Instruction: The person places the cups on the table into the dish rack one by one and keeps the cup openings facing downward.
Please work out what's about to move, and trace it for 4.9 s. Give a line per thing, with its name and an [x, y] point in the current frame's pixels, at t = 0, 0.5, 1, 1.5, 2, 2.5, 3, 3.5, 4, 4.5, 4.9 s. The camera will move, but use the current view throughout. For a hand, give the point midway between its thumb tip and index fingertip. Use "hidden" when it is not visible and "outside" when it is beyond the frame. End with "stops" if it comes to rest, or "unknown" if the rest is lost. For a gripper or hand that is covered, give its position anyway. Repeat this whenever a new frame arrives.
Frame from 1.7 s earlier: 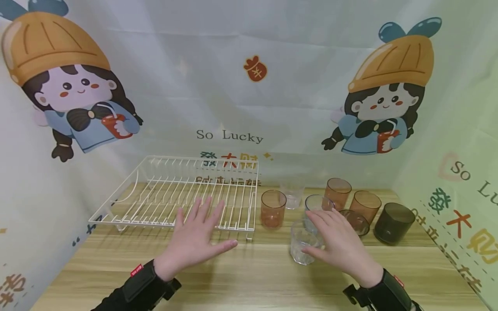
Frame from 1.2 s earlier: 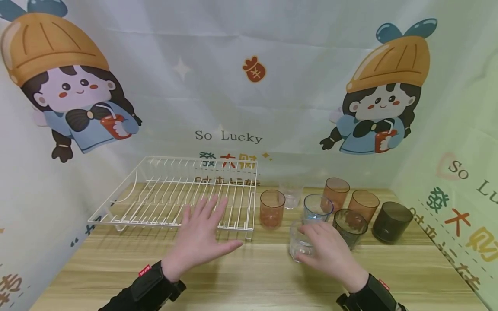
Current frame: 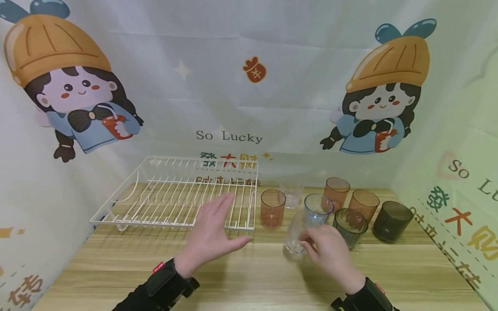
clear glass tumbler: [300, 236] [298, 219] [294, 210] [287, 205] [283, 202] [280, 200] [278, 199] [278, 198] [275, 197] [264, 197] [256, 197]
left hand: [237, 210] [242, 208] [247, 207] [252, 206] [257, 204] [260, 200] [260, 198] [258, 197] [256, 197] [246, 195] [239, 194]
right hand: [292, 236] [291, 224] [288, 214] [286, 209] [281, 207] [278, 205] [277, 205] [276, 204] [275, 203] [279, 204] [285, 207]

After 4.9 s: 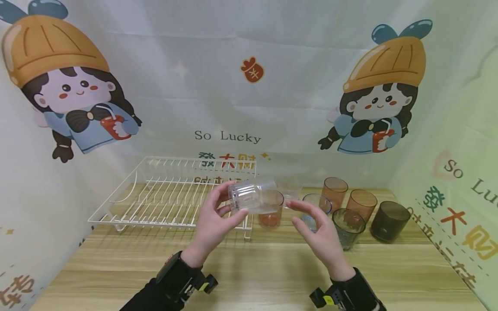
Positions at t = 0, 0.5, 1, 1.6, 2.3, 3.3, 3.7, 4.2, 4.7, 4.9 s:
clear glass tumbler: [253, 196] [241, 195] [229, 194] [206, 185] [187, 172] [172, 165] [165, 164] [160, 165] [157, 168] [157, 170]
left hand: [236, 194] [225, 192] [215, 189] [198, 178] [183, 164] [170, 154] [166, 151] [159, 156] [159, 162] [158, 165]
right hand: [282, 207] [289, 209] [295, 212] [299, 213] [301, 214] [304, 212] [307, 208] [316, 203] stops

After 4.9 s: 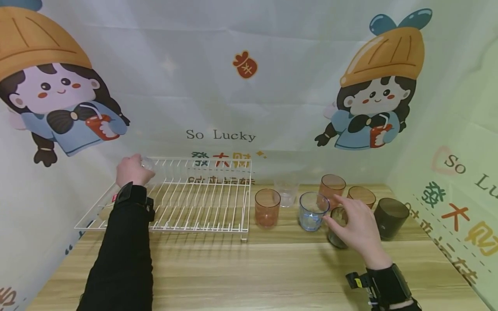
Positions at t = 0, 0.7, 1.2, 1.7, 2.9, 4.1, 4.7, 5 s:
left hand: [149, 166] [151, 169] [148, 170] [150, 163] [163, 160] [190, 164] [201, 172] [206, 174]
right hand: [317, 204] [318, 204] [318, 204] [319, 207] [321, 218] [320, 223] [324, 223] [327, 223]

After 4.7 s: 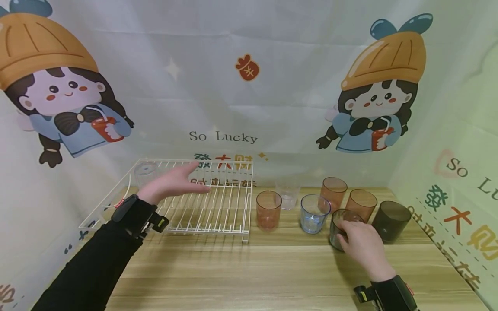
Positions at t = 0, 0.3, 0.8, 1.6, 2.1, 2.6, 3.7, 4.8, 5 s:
smoky gray glass tumbler: [343, 231] [344, 230] [345, 226] [344, 212] [335, 203] [324, 199] [300, 191] [286, 186] [282, 185]
left hand: [203, 173] [208, 175] [211, 178] [218, 181] [224, 181] [228, 182] [245, 188] [253, 183] [253, 182]
right hand: [325, 226] [328, 225] [332, 221] [331, 211] [324, 205] [315, 203] [299, 199] [289, 194] [287, 194]

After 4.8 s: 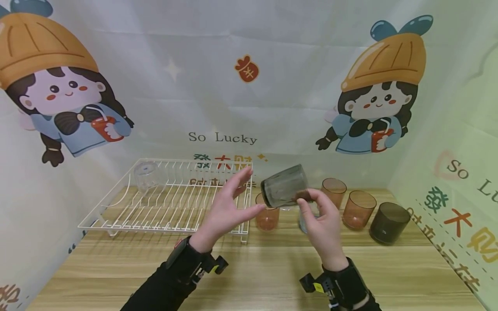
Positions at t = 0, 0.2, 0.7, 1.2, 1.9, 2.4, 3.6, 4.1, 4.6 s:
smoky gray glass tumbler: [285, 187] [282, 186] [280, 184] [281, 184] [277, 183] [274, 182] [264, 185] [254, 186] [245, 188]
left hand: [252, 184] [252, 183] [255, 181] [257, 183] [257, 182] [255, 181] [246, 183] [236, 183] [230, 184]
right hand: [288, 195] [286, 195] [285, 194] [286, 192] [283, 193] [284, 190] [292, 193] [300, 196] [302, 197]

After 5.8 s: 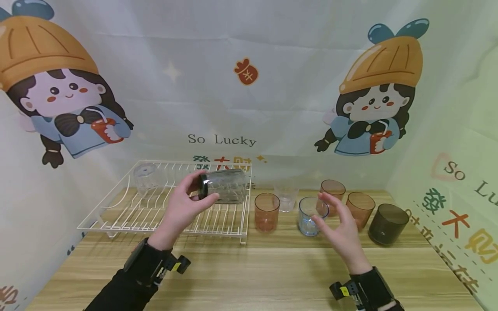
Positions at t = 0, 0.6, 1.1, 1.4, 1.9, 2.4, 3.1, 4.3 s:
smoky gray glass tumbler: [223, 187] [213, 178] [207, 169] [203, 168] [197, 162] [190, 161] [183, 165] [174, 176]
left hand: [210, 181] [202, 171] [197, 162] [191, 159] [186, 153] [181, 154] [176, 154] [171, 168]

